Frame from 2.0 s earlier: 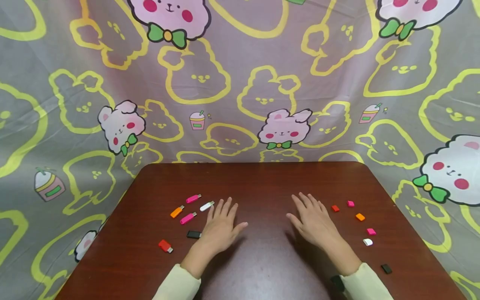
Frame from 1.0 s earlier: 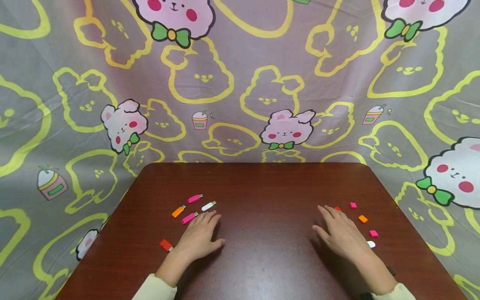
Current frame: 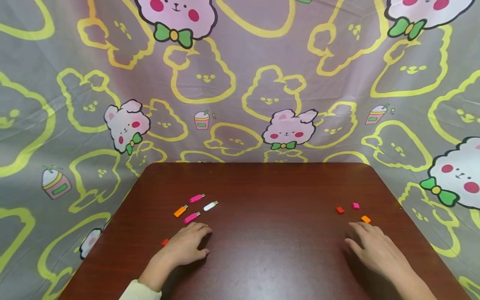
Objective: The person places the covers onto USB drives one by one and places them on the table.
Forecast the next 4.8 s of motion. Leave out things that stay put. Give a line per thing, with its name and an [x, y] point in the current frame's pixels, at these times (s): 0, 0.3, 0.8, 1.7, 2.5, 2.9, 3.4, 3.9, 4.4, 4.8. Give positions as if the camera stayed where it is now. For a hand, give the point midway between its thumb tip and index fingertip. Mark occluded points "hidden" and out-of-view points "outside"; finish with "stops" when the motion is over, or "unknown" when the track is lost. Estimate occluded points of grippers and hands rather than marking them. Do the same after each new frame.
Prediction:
black USB drive: [201, 235] [201, 235] [201, 235] [200, 235] [202, 235] [202, 235] [204, 233] [211, 235] [219, 235] [223, 235]
black USB cap: hidden hidden hidden hidden [390, 269] [389, 268] [385, 263] [375, 260] [361, 255] [354, 253]
left hand: [209, 242] [207, 243] [202, 238] [199, 239] [199, 239] [199, 240] [203, 237] [210, 238] [218, 238] [222, 238]
right hand: [348, 235] [358, 240] [367, 251] [383, 271] [388, 276] [388, 275] [383, 270] [372, 265] [358, 260] [351, 257]

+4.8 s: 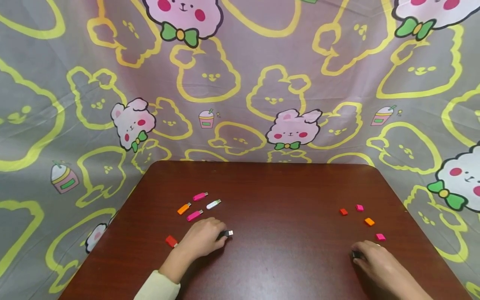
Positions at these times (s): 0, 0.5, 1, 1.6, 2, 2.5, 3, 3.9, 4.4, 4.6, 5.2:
black USB drive: [226, 233] [229, 235] [232, 236] [235, 237] [237, 238] [241, 239] [244, 239] [248, 239] [253, 239] stops
black USB cap: [356, 254] [345, 251] [339, 249] [331, 249] [326, 247] [319, 247] [315, 246] [308, 245] [303, 244] [301, 245] [297, 244]
left hand: [224, 236] [227, 238] [229, 239] [233, 241] [234, 242] [237, 243] [239, 243] [244, 244] [248, 243] [249, 243] [253, 242]
right hand: [354, 259] [343, 256] [336, 255] [330, 254] [325, 252] [318, 253] [313, 252] [306, 250] [301, 250] [300, 250] [296, 249]

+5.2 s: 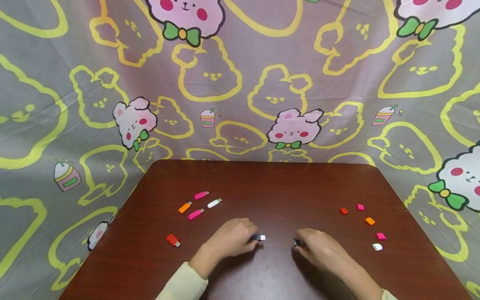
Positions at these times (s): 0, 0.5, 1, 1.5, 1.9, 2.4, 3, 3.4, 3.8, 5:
black USB drive: [257, 238] [259, 238] [262, 239] [264, 239] [266, 240] [267, 240] stops
black USB cap: [298, 242] [295, 243] [291, 242] [288, 242] [285, 242] stops
left hand: [254, 241] [256, 241] [258, 242] [261, 243] [262, 243] [264, 244] stops
right hand: [297, 248] [293, 247] [290, 246] [286, 246] [284, 246] [283, 245] [282, 245] stops

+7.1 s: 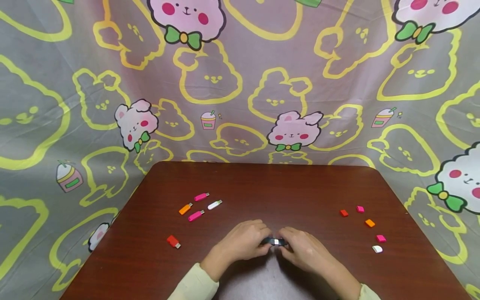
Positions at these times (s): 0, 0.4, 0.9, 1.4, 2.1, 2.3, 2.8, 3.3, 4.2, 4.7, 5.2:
black USB drive: [271, 241] [271, 240] [273, 241] [275, 241] [275, 247] [275, 248] [273, 255] stops
black USB cap: [283, 242] [283, 241] [281, 241] [281, 241] [282, 247] [282, 249] [281, 256] stops
left hand: [269, 243] [269, 243] [271, 243] [272, 244] [273, 249] [271, 252] [269, 259] [269, 261] [251, 244] [236, 241] [216, 237]
right hand: [279, 247] [278, 246] [278, 244] [280, 245] [283, 251] [283, 253] [284, 260] [284, 262] [306, 252] [326, 246] [344, 246]

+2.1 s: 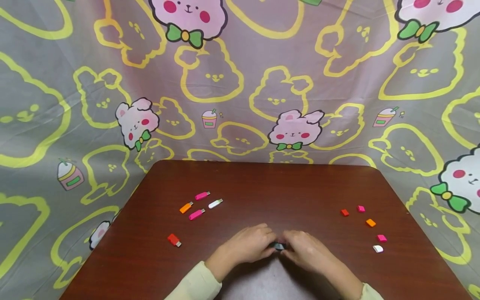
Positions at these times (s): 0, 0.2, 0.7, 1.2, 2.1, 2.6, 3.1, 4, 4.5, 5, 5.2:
black USB drive: [276, 246] [276, 247] [274, 255] stops
black USB cap: [283, 247] [282, 248] [281, 255] stops
left hand: [274, 249] [272, 252] [269, 258] [269, 260] [252, 243] [236, 240] [217, 236] [199, 218] stops
right hand: [283, 251] [283, 252] [284, 260] [284, 261] [307, 251] [327, 245] [345, 245] [375, 238] stops

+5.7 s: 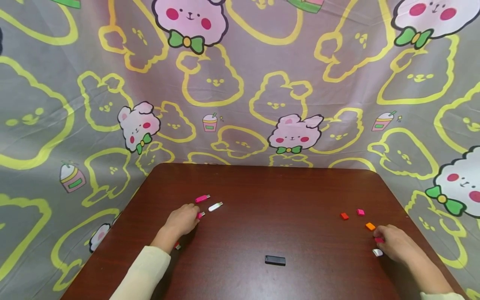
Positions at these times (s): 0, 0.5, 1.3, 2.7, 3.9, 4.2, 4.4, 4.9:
pink USB drive: [199, 215] [199, 215] [208, 217] [224, 223] [235, 226] [241, 227] [244, 227] [247, 229]
pink USB cap: [379, 240] [380, 239] [370, 233] [345, 237] [325, 236] [319, 236] [316, 235] [312, 235]
left hand: [196, 220] [194, 218] [204, 221] [219, 228] [231, 230] [236, 231] [239, 232] [243, 233]
right hand: [378, 242] [379, 240] [369, 236] [344, 241] [324, 241] [318, 241] [315, 241] [310, 241]

